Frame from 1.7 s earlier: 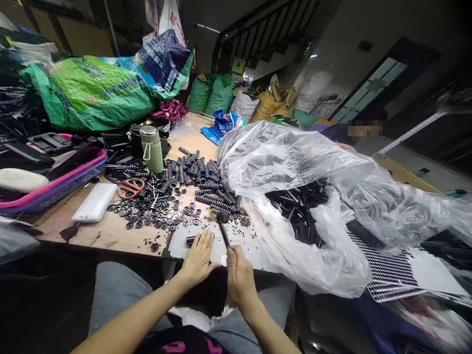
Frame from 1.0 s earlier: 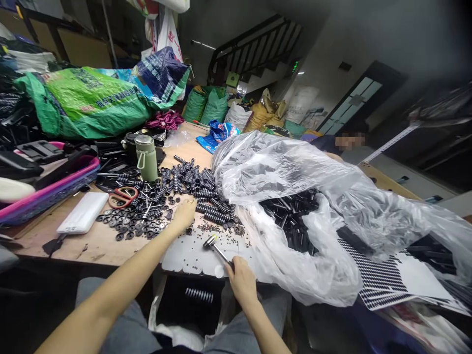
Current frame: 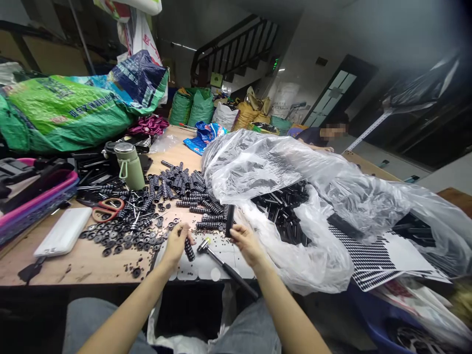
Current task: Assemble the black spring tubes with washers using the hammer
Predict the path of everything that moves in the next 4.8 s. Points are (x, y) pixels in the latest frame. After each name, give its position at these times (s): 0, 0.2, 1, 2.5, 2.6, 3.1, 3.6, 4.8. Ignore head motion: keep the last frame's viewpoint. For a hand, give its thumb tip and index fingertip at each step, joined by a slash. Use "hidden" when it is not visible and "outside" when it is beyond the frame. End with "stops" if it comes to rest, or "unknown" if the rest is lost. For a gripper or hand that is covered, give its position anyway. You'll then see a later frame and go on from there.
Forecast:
black ribbed spring tube: (187, 246) (187, 241) (186, 249) (184, 267) (184, 268) (184, 264) (189, 253) hidden
smooth black tube piece: (230, 220) (205, 248) (203, 259) (189, 267) (188, 267) (187, 263) (193, 251) hidden
left hand: (189, 226)/(191, 229) (197, 237)/(197, 234) (196, 247)/(195, 250) (191, 238)/(195, 248) (191, 238)/(196, 248) (191, 245)/(195, 244) (181, 261)/(192, 251) (205, 234)/(208, 232)
right hand: (230, 230)/(229, 229) (210, 248)/(207, 250) (201, 271)/(210, 237) unknown

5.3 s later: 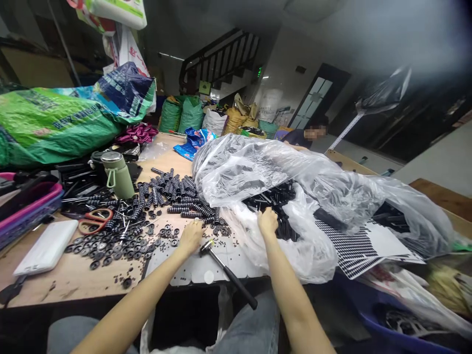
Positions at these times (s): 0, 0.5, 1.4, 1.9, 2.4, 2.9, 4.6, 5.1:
hammer with black handle: (227, 272) (227, 272) (227, 272) (227, 272) (227, 272) (223, 264) (223, 279) (223, 279)
smooth black tube piece: hidden (214, 239) (194, 260) (188, 262) (185, 264) (192, 253) hidden hidden
right hand: (259, 214)/(261, 213) (223, 238)/(221, 241) (185, 291)/(199, 232) (182, 289)/(190, 237) (179, 289)/(188, 241) (218, 262)/(222, 260) (263, 209)/(264, 214) (224, 234)/(224, 235)

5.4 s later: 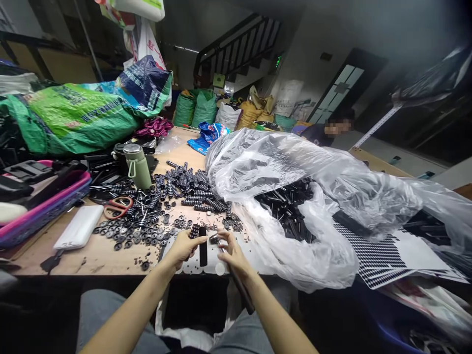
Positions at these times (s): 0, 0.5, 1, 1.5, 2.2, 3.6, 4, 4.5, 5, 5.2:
hammer with black handle: (234, 273) (234, 273) (234, 273) (234, 273) (223, 259) (235, 266) stops
black ribbed spring tube: (192, 236) (192, 250) (196, 259) (199, 250) (197, 249) hidden hidden hidden hidden hidden
black ribbed spring tube: hidden hidden hidden hidden hidden (204, 213) (202, 249) (194, 246) (192, 255) (195, 248)
smooth black tube piece: hidden hidden hidden hidden hidden hidden (220, 242) (208, 244) (197, 252) (198, 246)
left hand: (210, 236)/(199, 239) (200, 230)/(205, 229) (203, 233)/(206, 237) (203, 249)/(205, 236) (199, 259)/(203, 243) (208, 213)/(208, 215) (221, 234)/(216, 241) (202, 229)/(207, 229) (200, 232)/(204, 236) (202, 241)/(204, 235)
right hand: (212, 258)/(213, 237) (204, 276)/(212, 228) (195, 283)/(207, 232) (196, 263)/(204, 234) (221, 255)/(220, 265) (274, 206)/(275, 208) (237, 241)/(231, 238) (207, 265)/(213, 223) (193, 276)/(201, 231) (192, 268)/(201, 232)

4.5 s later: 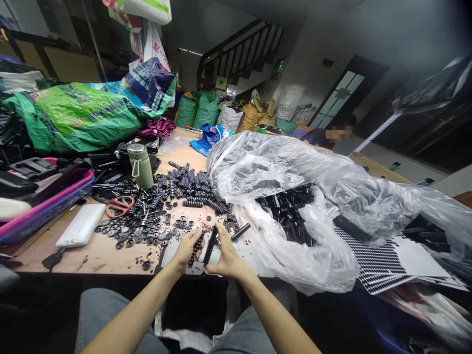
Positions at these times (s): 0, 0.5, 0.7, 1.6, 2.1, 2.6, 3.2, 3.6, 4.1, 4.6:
hammer with black handle: (235, 270) (235, 270) (235, 270) (211, 258) (224, 249) (234, 262) stops
black ribbed spring tube: (196, 247) (195, 256) (197, 250) (190, 253) (198, 284) hidden hidden hidden hidden hidden
smooth black tube piece: (210, 246) (199, 254) (200, 248) (188, 250) (197, 281) hidden hidden hidden hidden hidden
smooth black tube piece: (240, 232) (240, 232) (240, 232) (240, 232) (240, 232) (238, 224) (208, 234) (194, 249) (192, 252) (192, 248)
black ribbed spring tube: hidden hidden hidden hidden hidden (187, 207) (197, 245) (198, 247) (197, 252) (195, 251)
left hand: (204, 230)/(209, 230) (202, 233)/(206, 237) (204, 242)/(206, 236) (211, 266)/(212, 247) (199, 223)/(200, 224) (195, 210)/(195, 208) (207, 226)/(208, 232) (204, 225)/(208, 226) (204, 229)/(209, 233) (191, 253)/(198, 240)
right hand: (209, 266)/(216, 225) (195, 278)/(203, 232) (194, 269)/(203, 233) (211, 260)/(207, 263) (228, 246)/(229, 251) (229, 230)/(239, 222) (203, 257)/(219, 217) (195, 275)/(209, 226) (190, 279)/(202, 230) (195, 261)/(200, 235)

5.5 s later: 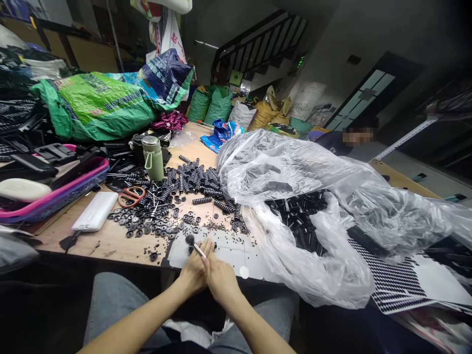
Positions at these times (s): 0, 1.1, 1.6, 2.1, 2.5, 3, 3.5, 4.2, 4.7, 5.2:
hammer with black handle: (206, 259) (233, 270) (233, 270) (233, 270) (233, 270) (233, 270) (233, 263) (232, 257) (235, 258) (220, 253)
black ribbed spring tube: hidden (212, 208) (225, 231) (220, 249) (209, 247) (208, 252) (196, 256) (199, 245) (208, 248) hidden
smooth black tube piece: hidden hidden (255, 222) (228, 241) (220, 253) (214, 251) (201, 254) (203, 242) (212, 245) hidden
left hand: (213, 269)/(217, 247) (215, 209)/(214, 205) (235, 233)/(231, 233) (224, 246)/(225, 248) (216, 232)/(220, 226) (217, 232)/(221, 230) (206, 234)/(208, 239) (192, 250)/(204, 243) (209, 258)/(215, 245) (211, 257)/(216, 253)
right hand: (211, 259)/(209, 263) (280, 201)/(281, 204) (255, 237)/(257, 238) (238, 230)/(220, 238) (211, 276)/(230, 227) (203, 281)/(220, 229) (194, 276)/(206, 230) (235, 256)/(236, 262) (233, 262)/(232, 267) (221, 256)/(221, 261)

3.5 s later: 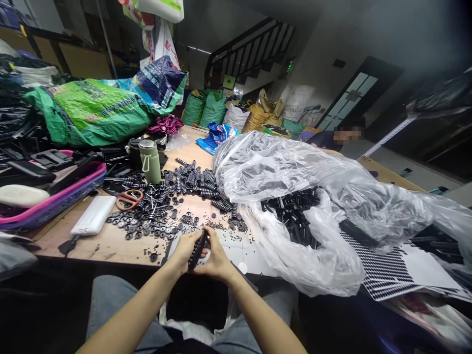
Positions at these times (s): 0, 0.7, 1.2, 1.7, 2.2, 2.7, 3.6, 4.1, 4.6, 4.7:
hammer with black handle: (230, 255) (230, 250) (232, 250) (218, 245) (227, 245) (242, 260) stops
black ribbed spring tube: (195, 252) (198, 243) (206, 246) hidden hidden hidden hidden hidden hidden hidden
smooth black tube piece: (200, 250) (202, 240) (210, 243) hidden hidden hidden hidden hidden hidden hidden
black ribbed spring tube: hidden hidden hidden hidden hidden (184, 193) (204, 236) (199, 250) stops
smooth black tube piece: hidden hidden hidden hidden hidden (264, 210) (212, 240) (205, 250) (202, 251) (201, 248)
left hand: (204, 231)/(206, 235) (191, 248)/(203, 241) (208, 255)/(213, 242) (210, 254)/(215, 250) (183, 187)/(180, 186) (187, 197)/(186, 196) (215, 236)/(212, 239) (206, 227)/(210, 231) (206, 231)/(211, 237) (206, 233)/(211, 235)
right hand: (194, 271)/(204, 227) (233, 251)/(234, 258) (231, 256)/(231, 262) (219, 252)/(219, 257) (231, 245)/(232, 243) (260, 208)/(261, 210) (204, 259)/(216, 218) (198, 278)/(212, 225) (196, 272)/(205, 230) (195, 269)/(205, 230)

